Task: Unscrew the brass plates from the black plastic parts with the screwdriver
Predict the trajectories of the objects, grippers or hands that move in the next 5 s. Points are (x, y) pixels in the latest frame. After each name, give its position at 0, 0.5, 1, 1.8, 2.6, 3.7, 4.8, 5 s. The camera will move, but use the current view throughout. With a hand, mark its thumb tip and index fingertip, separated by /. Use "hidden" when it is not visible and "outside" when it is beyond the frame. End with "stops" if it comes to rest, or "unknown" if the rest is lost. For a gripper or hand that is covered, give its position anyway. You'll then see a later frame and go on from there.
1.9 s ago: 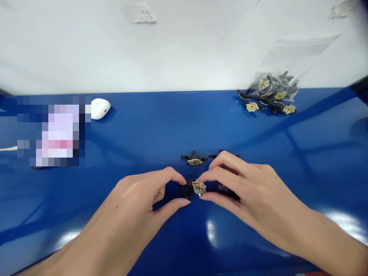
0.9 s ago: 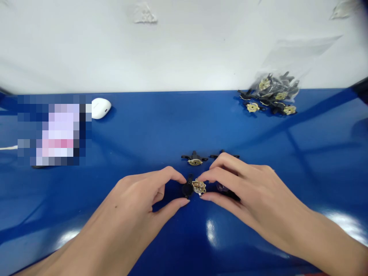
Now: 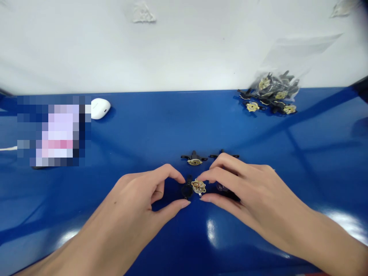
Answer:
screwdriver with purple handle: (225, 189) (225, 189) (232, 188) (242, 210) (288, 225) (241, 206) (238, 203) (237, 203)
small black plastic cap: hidden hidden hidden (196, 208) (210, 200) (197, 205) (197, 204) (197, 202)
left hand: (184, 197)/(177, 186) (185, 196)/(180, 187) (180, 160)/(192, 179) (178, 169)/(227, 193) (187, 179)/(220, 193) (180, 165)/(181, 188) (182, 166)/(181, 191) (179, 166)/(181, 191)
right hand: (207, 193)/(202, 186) (205, 191)/(203, 185) (208, 192)/(203, 182) (195, 204)/(211, 216) (230, 200)/(217, 204) (209, 203)/(204, 208) (207, 200)/(207, 207) (207, 198)/(209, 206)

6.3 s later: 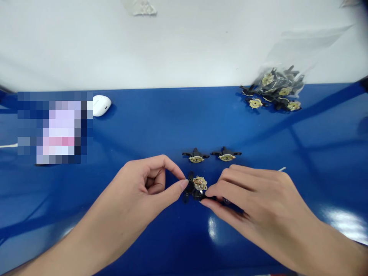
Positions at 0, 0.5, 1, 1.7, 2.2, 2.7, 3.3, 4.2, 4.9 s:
screwdriver with purple handle: (240, 201) (240, 200) (240, 200) (245, 194) (253, 209) (241, 211) (237, 209) (251, 183) (229, 192)
left hand: (188, 178)/(178, 185) (190, 179)/(179, 185) (188, 176)/(179, 184) (151, 142)/(176, 151) (154, 149)/(220, 168) (168, 158)/(230, 174) (178, 172)/(237, 176) (181, 160)/(188, 147) (179, 155)/(186, 148)
right hand: (208, 191)/(212, 200) (210, 191)/(212, 200) (210, 191)/(214, 200) (215, 187)/(217, 196) (220, 188)/(206, 191) (218, 187)/(207, 203) (221, 191)/(206, 206) (221, 176)/(222, 182) (221, 184)/(209, 193)

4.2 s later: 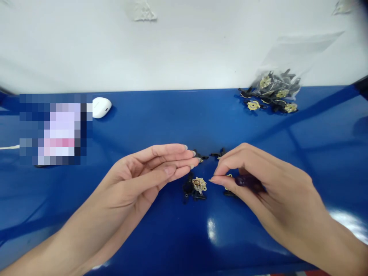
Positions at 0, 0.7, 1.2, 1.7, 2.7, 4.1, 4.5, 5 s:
screwdriver with purple handle: (248, 183) (228, 193) (225, 194) (224, 194) (244, 182) (228, 183) (228, 183) (229, 186)
left hand: (181, 161)/(187, 149) (179, 156)/(185, 150) (180, 159)/(183, 151) (179, 161)/(183, 153) (182, 161)/(184, 152) (185, 165)/(186, 160) stops
right hand: (219, 177)/(220, 183) (220, 185)/(208, 194) (218, 183)/(207, 193) (224, 182)/(208, 194) (216, 182)/(214, 188) (212, 181)/(198, 184) (214, 182)/(196, 185) (215, 177)/(201, 179)

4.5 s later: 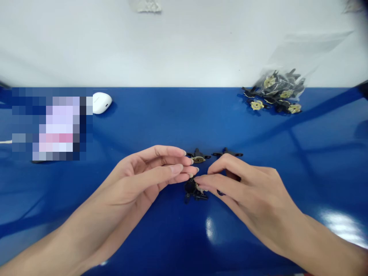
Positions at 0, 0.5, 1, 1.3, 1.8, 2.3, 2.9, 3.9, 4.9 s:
screwdriver with purple handle: (231, 182) (232, 186) (223, 219) (217, 209) (222, 200) (227, 190) (231, 190) (245, 186) (245, 190)
tiny metal screw: hidden (190, 201) (190, 201) (191, 200) (193, 197) (195, 182) (196, 180) hidden hidden
left hand: (187, 166)/(189, 159) (184, 160)/(188, 157) (180, 159)/(182, 160) (180, 162)/(183, 163) (182, 166)/(186, 167) (181, 166)/(185, 169) (179, 167)/(184, 170) (164, 148)/(202, 162) (161, 143)/(187, 155)
right hand: (216, 182)/(199, 184) (217, 177)/(203, 178) (187, 235)/(200, 224) (166, 240)/(178, 241) (199, 192)/(206, 198) (202, 179)/(203, 185) (204, 179)/(201, 182) (211, 177)/(207, 179) (217, 181)/(209, 182)

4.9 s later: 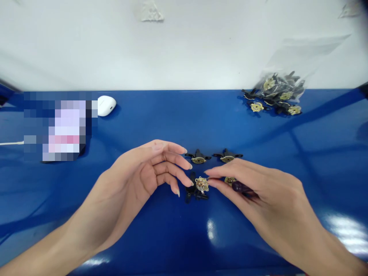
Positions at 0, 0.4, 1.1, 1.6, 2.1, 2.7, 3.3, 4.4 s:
screwdriver with purple handle: (244, 189) (235, 192) (233, 188) (234, 185) (234, 185) (234, 185) (233, 193) (291, 153)
left hand: (163, 144)/(188, 155) (167, 145)/(185, 155) (172, 149)/(185, 159) (173, 148)/(186, 158) (174, 153)/(187, 161) (173, 153)/(187, 161) (174, 153)/(187, 162) (188, 162)/(186, 158)
right hand: (217, 181)/(209, 182) (221, 181)/(203, 183) (210, 177)/(203, 180) (212, 175)/(207, 178) (211, 176)/(207, 181) (212, 179)/(209, 184) (213, 187)/(210, 193) (251, 152)/(244, 148)

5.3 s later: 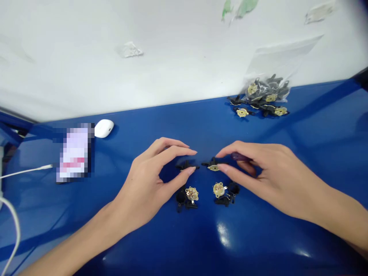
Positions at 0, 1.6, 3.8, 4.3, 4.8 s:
screwdriver with purple handle: (246, 160) (274, 148) (270, 154) (272, 156) (268, 151)
left hand: (195, 167)/(199, 158) (216, 175)/(223, 169) (215, 178)/(219, 169) stops
right hand: (222, 165)/(220, 161) (269, 139)/(255, 152) (260, 148)/(250, 142) (257, 148)/(255, 140) (258, 145)/(252, 146)

